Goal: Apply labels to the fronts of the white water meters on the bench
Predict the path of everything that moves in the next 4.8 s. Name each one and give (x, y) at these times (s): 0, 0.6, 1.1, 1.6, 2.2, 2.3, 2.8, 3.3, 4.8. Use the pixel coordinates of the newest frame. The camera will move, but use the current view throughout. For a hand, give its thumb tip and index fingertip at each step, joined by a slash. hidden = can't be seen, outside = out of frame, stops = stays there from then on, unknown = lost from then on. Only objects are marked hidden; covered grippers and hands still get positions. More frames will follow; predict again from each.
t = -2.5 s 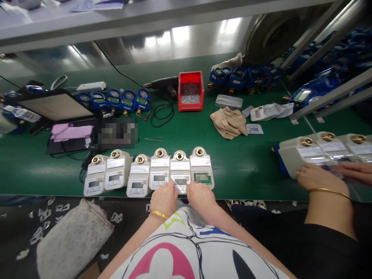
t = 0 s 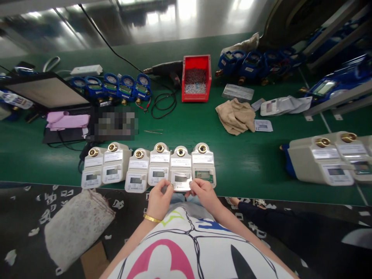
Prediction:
white meter faceplate label: hidden hidden hidden hidden hidden hidden hidden (170, 196) (190, 210)
left hand: (171, 187)/(170, 192) (170, 188)/(170, 194) (171, 188)/(171, 193) (170, 189)/(171, 194) (170, 189)/(171, 194) (170, 188)/(171, 194) (173, 188)/(170, 190) (172, 187)/(173, 176) (199, 213)/(189, 212)
right hand: (190, 184)/(194, 193) (190, 186)/(191, 197) (189, 185)/(191, 195) (190, 186)/(190, 195) (190, 185)/(190, 194) (190, 185)/(190, 194) (188, 183)/(191, 193) (176, 201)/(182, 201) (190, 210)/(191, 200)

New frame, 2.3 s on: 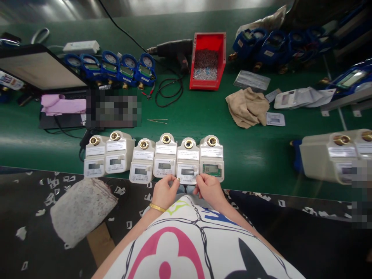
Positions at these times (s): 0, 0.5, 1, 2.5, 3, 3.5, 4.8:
white meter faceplate label: hidden hidden (178, 189) (202, 205) (197, 180) (201, 192) (217, 176)
left hand: (176, 180)/(177, 185) (179, 180)/(176, 181) (182, 181)/(182, 168) (213, 209)/(199, 207) unknown
right hand: (197, 177)/(196, 186) (195, 176)/(197, 185) (184, 194)/(189, 193) (202, 206)/(200, 193) (209, 186)/(210, 187) (209, 189)/(210, 190) (229, 180)/(229, 193)

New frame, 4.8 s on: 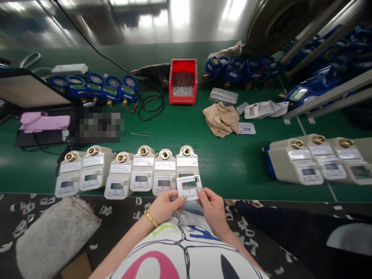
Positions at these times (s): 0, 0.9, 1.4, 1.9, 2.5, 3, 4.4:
left hand: (188, 198)/(184, 205) (186, 190)/(183, 196) (185, 189)/(183, 194) (184, 190)/(183, 195) (183, 189)/(182, 195) (182, 189)/(182, 196) (181, 191)/(177, 198)
right hand: (200, 190)/(202, 204) (198, 183)/(197, 195) (198, 183)/(196, 195) (198, 183)/(196, 195) (198, 184)/(197, 197) (198, 183)/(196, 195) (193, 186)/(200, 193)

